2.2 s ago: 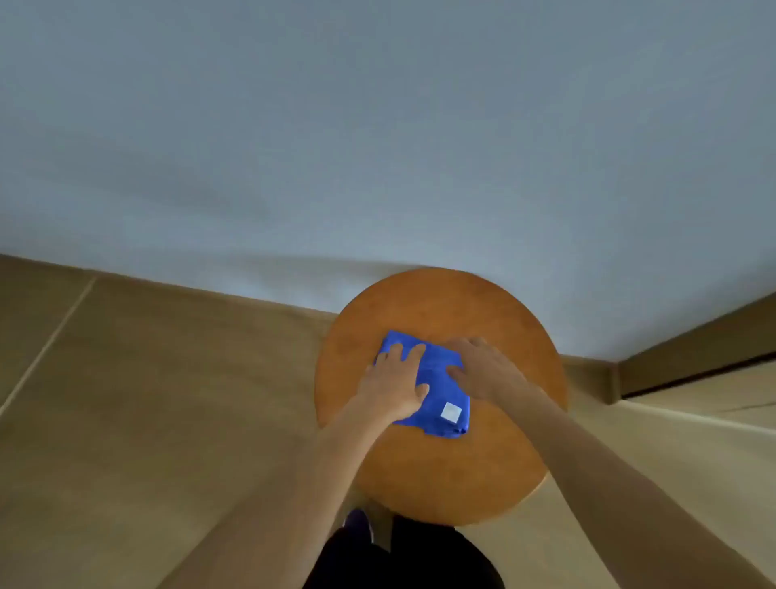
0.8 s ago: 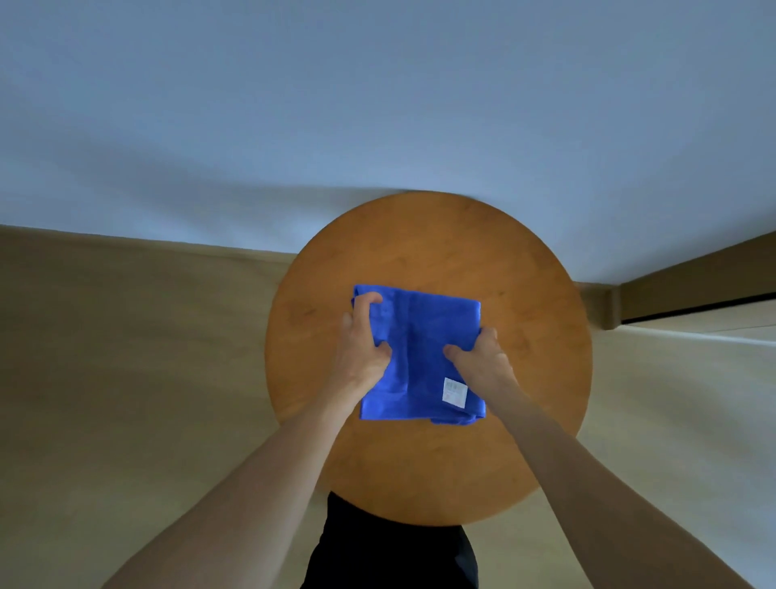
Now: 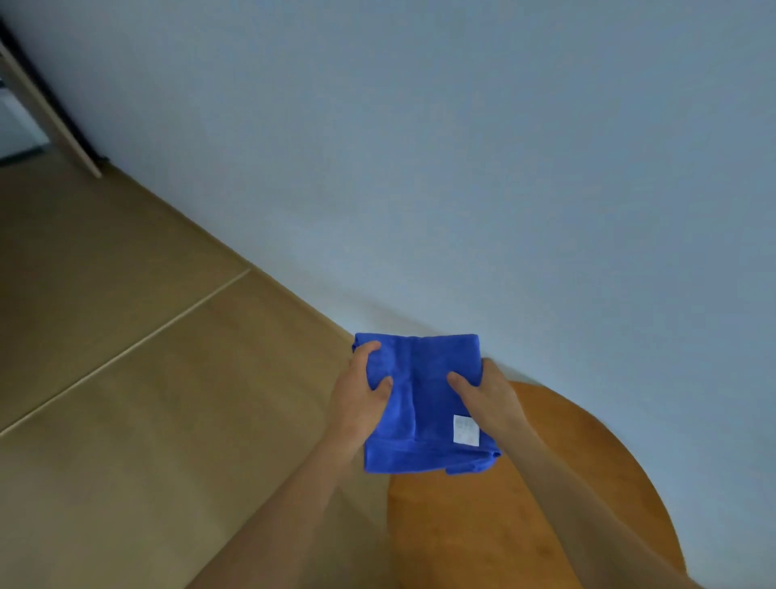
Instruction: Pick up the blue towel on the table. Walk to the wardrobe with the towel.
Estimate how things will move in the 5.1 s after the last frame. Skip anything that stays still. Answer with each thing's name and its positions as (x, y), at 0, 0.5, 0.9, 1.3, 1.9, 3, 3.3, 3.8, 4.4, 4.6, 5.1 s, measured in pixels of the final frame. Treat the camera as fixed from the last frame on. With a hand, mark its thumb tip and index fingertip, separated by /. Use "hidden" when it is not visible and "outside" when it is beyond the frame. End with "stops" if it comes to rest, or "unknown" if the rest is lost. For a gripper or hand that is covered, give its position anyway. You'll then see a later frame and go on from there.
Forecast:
blue towel: (423, 403) (184, 355) (35, 348) outside outside outside outside outside outside outside outside
left hand: (385, 375)/(376, 342) (132, 335)/(120, 302) outside outside outside outside outside outside outside outside outside
right hand: (452, 373)/(462, 371) (216, 313)/(231, 308) (50, 301)/(63, 292) outside outside outside outside outside outside outside outside

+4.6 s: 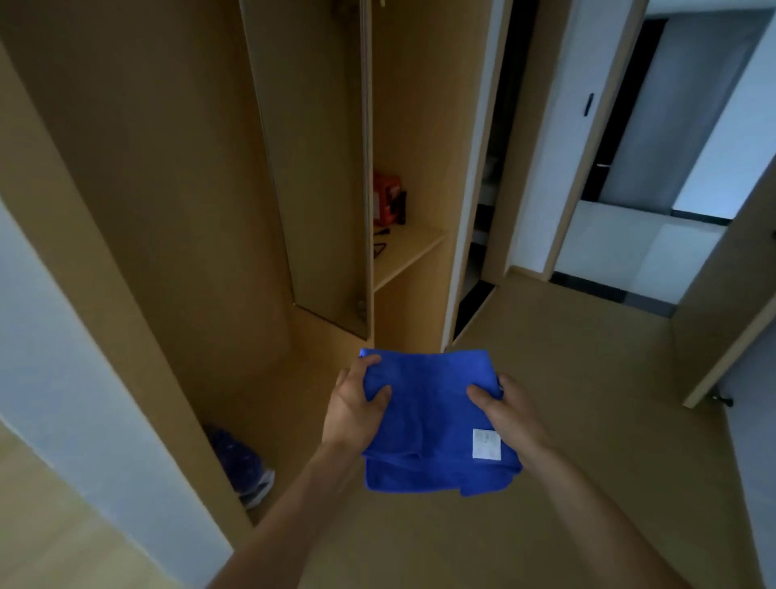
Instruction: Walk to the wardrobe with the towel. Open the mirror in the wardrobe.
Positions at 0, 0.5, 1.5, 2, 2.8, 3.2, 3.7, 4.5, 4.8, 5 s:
blue towel: (435, 421) (448, 351) (408, 288) (396, 280) (378, 227) (378, 225) (406, 227) (451, 237) (465, 237) (470, 240)
framed full-length mirror: (319, 164) (319, 164) (319, 164) (319, 164) (318, 124) (317, 133) (334, 134) (366, 138) (380, 142) (386, 144)
left hand: (385, 383)/(377, 354) (407, 323)/(403, 308) (374, 256)/(373, 254) (373, 239)/(371, 237) (368, 164)/(360, 162) (364, 166)/(360, 168) (390, 167)/(386, 173) (433, 178)/(432, 182) (448, 181)/(448, 186) (453, 183)/(451, 184)
right hand: (467, 387)/(473, 393) (472, 321)/(476, 326) (415, 266)/(412, 265) (407, 259)/(399, 257) (368, 160)/(361, 150) (366, 160)/(358, 156) (386, 164)/(378, 165) (427, 172)/(415, 171) (446, 174)/(433, 173) (455, 175)/(443, 176)

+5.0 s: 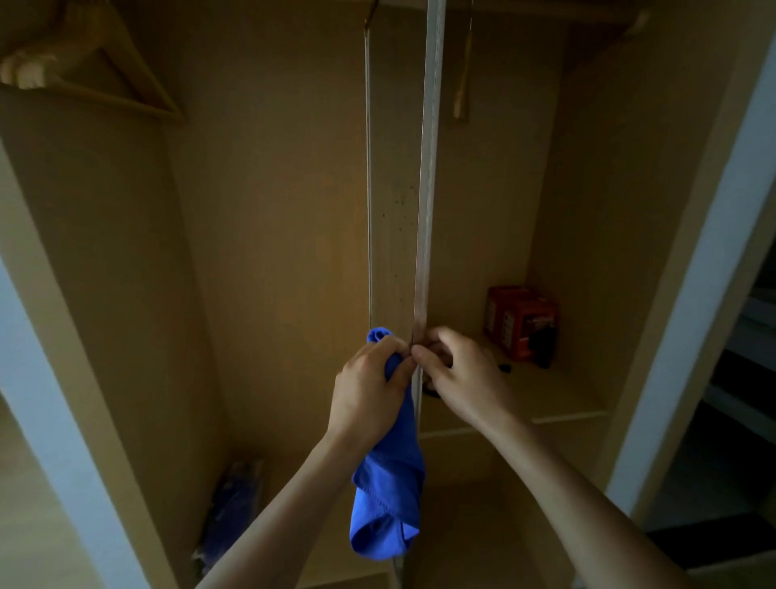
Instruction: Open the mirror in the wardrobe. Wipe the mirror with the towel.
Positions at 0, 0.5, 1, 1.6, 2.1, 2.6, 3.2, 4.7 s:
blue towel: (392, 461) (423, 462) (473, 446) (421, 417) (346, 415) (299, 383) (303, 379) (339, 387)
framed full-length mirror: (396, 273) (405, 270) (415, 262) (408, 257) (403, 260) (400, 262) (393, 258) (397, 250)
left hand: (412, 356)/(413, 356) (440, 353)/(445, 352) (488, 342)/(491, 327) (422, 332)/(421, 315) (334, 323)/(330, 307) (289, 294)/(277, 283) (294, 285)/(292, 281) (335, 307)/(335, 279)
right hand: (416, 345)/(414, 339) (446, 337)/(442, 340) (496, 320)/(491, 326) (505, 314)/(500, 314) (502, 302)/(498, 305) (491, 302)/(493, 292) (486, 311)/(498, 278) (424, 325)/(425, 305)

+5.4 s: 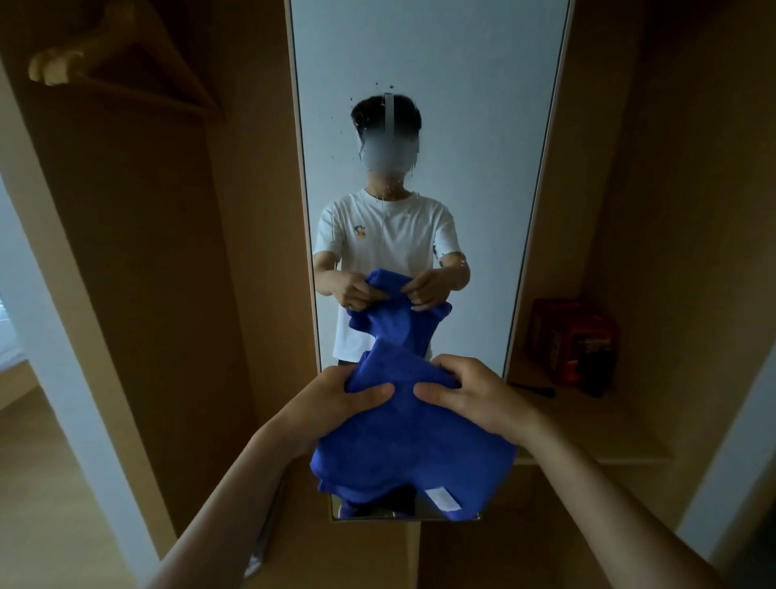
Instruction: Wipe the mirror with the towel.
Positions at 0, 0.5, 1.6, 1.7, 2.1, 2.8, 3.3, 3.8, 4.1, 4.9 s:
blue towel: (410, 435) (429, 448) (433, 314) (426, 298) (393, 223) (372, 86) outside (369, 41) (374, 91) (399, 54)
left hand: (396, 382)/(391, 383) (415, 367)/(418, 374) (427, 274)/(418, 241) (419, 255)/(404, 218) (376, 177)/(361, 161) (310, 68)/(284, 24) (316, 53)/outside (285, 65)/(288, 24) (270, 55)/(287, 38) (306, 84)/(290, 44)
right hand: (410, 382)/(418, 386) (436, 356)/(444, 376) (427, 266)/(414, 256) (422, 250)/(411, 238) (377, 170)/(380, 160) (348, 51)/(350, 18) outside (342, 75)/(308, 22) (349, 123)/(317, 75) (370, 71)/(339, 18)

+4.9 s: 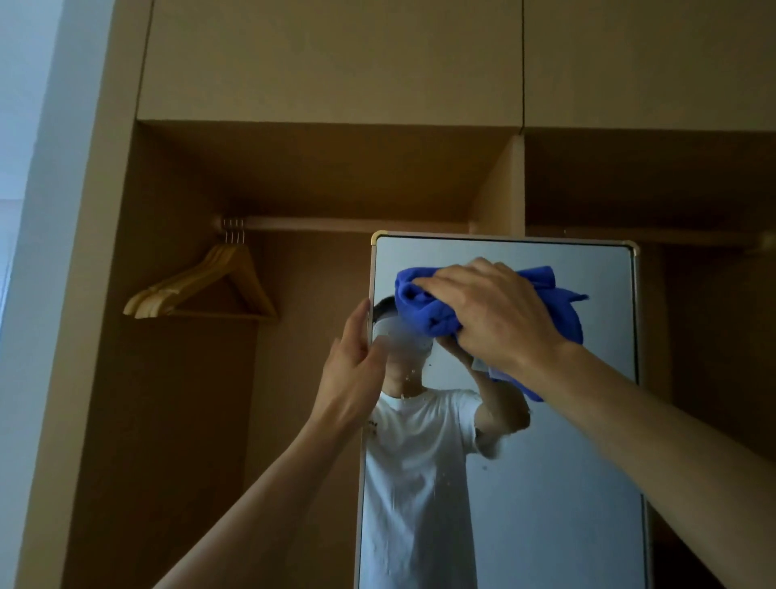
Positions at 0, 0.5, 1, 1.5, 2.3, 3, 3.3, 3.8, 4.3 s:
blue towel: (479, 310) (503, 327) (538, 320) (563, 339) (613, 370) (636, 350) (640, 383) (632, 325) (587, 326)
left hand: (386, 333)/(371, 296) (407, 343)/(367, 296) (416, 341)/(365, 301) (429, 344)/(367, 303) (447, 343)/(382, 294) (446, 349)/(381, 296) (439, 348)/(379, 296) (430, 337)/(368, 293) (417, 340)/(363, 293)
right hand: (447, 320)/(421, 280) (477, 325)/(450, 283) (508, 326)/(481, 285) (538, 335)/(509, 297) (583, 374)/(549, 338) (623, 341)/(598, 296) (626, 357)/(611, 322) (630, 286)/(648, 267) (583, 291)/(604, 270)

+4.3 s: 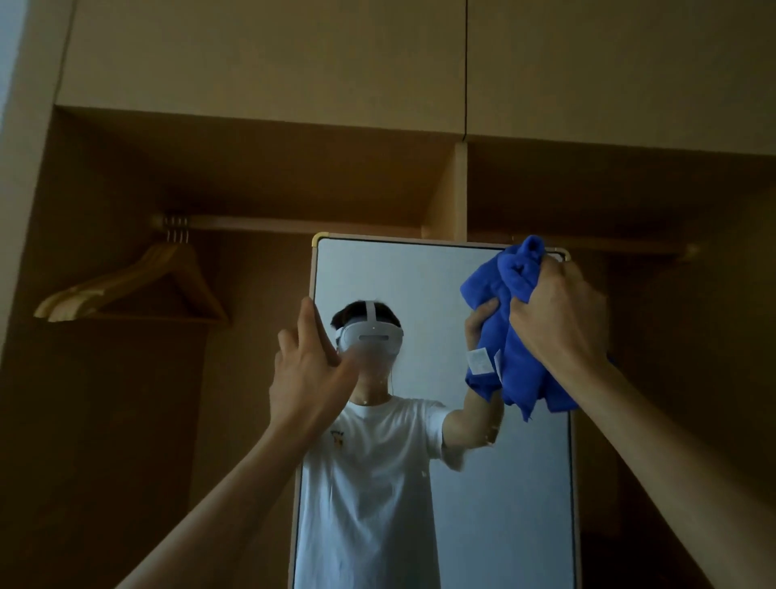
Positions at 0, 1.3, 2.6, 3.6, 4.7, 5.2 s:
blue towel: (524, 328) (380, 352) (409, 426) (429, 382) (506, 375) (521, 446)
left hand: (358, 343)/(304, 294) (274, 335)/(310, 326) (293, 372)/(319, 358) (313, 379)/(315, 377) (363, 398)/(302, 366) (375, 404)/(301, 374)
right hand: (520, 294)/(540, 274) (345, 349)/(329, 320) (379, 438)/(347, 408) (398, 369)/(371, 329) (475, 359)/(443, 320) (500, 459)/(464, 434)

